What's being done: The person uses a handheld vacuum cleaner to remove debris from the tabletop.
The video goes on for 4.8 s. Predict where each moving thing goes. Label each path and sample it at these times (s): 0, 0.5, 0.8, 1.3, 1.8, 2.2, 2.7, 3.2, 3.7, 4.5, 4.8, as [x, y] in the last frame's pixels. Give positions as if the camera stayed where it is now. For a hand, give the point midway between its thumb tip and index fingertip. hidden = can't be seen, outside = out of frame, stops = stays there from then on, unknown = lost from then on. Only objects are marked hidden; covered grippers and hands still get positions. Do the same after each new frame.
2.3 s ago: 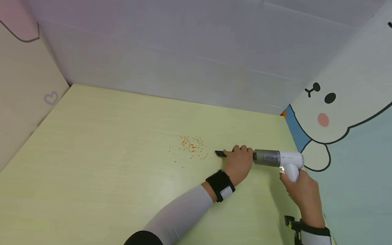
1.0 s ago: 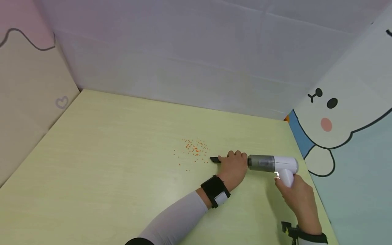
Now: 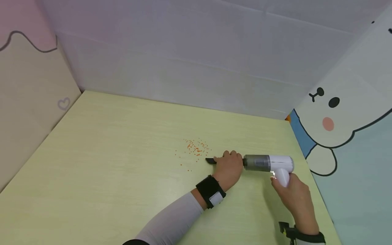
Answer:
white handheld vacuum cleaner with black nozzle: [258, 163] [261, 162] [261, 160] [263, 160] [264, 157] [260, 155] [258, 153] [258, 151] [255, 148] [253, 150] [253, 151]
left hand: [235, 161] [238, 160] [237, 157] [239, 156] [240, 153] [238, 151] [235, 150] [236, 148] [233, 145] [232, 147] [231, 149]
right hand: [278, 179] [281, 180] [280, 178] [282, 179] [282, 175] [279, 173] [276, 171] [276, 169] [272, 165] stops

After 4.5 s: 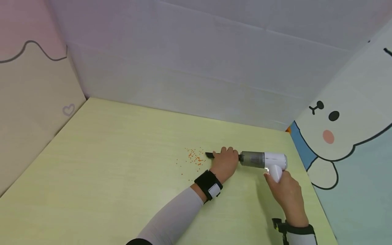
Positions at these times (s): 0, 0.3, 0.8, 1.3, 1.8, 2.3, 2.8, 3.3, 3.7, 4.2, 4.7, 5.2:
white handheld vacuum cleaner with black nozzle: [254, 159] [254, 161] [253, 163] [252, 166] [251, 168] [251, 170] [250, 172] stops
left hand: [233, 157] [232, 158] [231, 162] [228, 164] [227, 167] [227, 169] [227, 171] [227, 171] [225, 173] [225, 175] [225, 175] [226, 171]
right hand: [273, 177] [273, 178] [273, 181] [271, 183] [271, 186] [271, 188] [271, 189] [271, 189] stops

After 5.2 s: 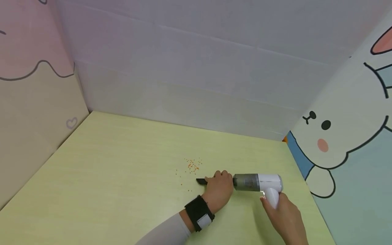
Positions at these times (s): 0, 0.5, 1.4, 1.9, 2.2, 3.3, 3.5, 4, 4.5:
white handheld vacuum cleaner with black nozzle: [247, 182] [247, 179] [251, 171] [250, 166] [249, 165] [245, 163] [245, 164] [244, 166] [242, 167]
left hand: [225, 181] [225, 176] [230, 167] [230, 162] [229, 162] [226, 160] [225, 161] [224, 164] [222, 166]
right hand: [268, 200] [268, 196] [270, 189] [269, 185] [268, 184] [264, 180] [263, 181] stops

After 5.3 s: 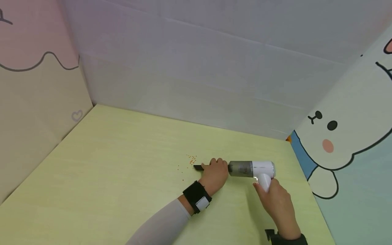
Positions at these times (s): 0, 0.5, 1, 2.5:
white handheld vacuum cleaner with black nozzle: [242, 169] [241, 170] [235, 168] [227, 165]
left hand: [222, 167] [220, 168] [215, 166] [206, 165]

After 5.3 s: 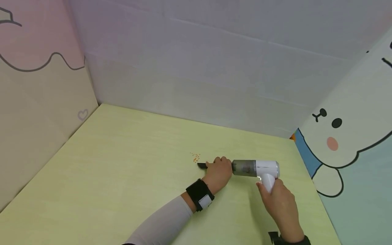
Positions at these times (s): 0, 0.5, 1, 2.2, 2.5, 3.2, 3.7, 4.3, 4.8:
white handheld vacuum cleaner with black nozzle: [246, 168] [247, 167] [247, 165] [245, 163] [244, 163] [242, 163] [242, 163] [248, 162] [247, 160]
left hand: [225, 166] [227, 165] [227, 163] [224, 161] [224, 161] [223, 160] [222, 161] [229, 159] [227, 158]

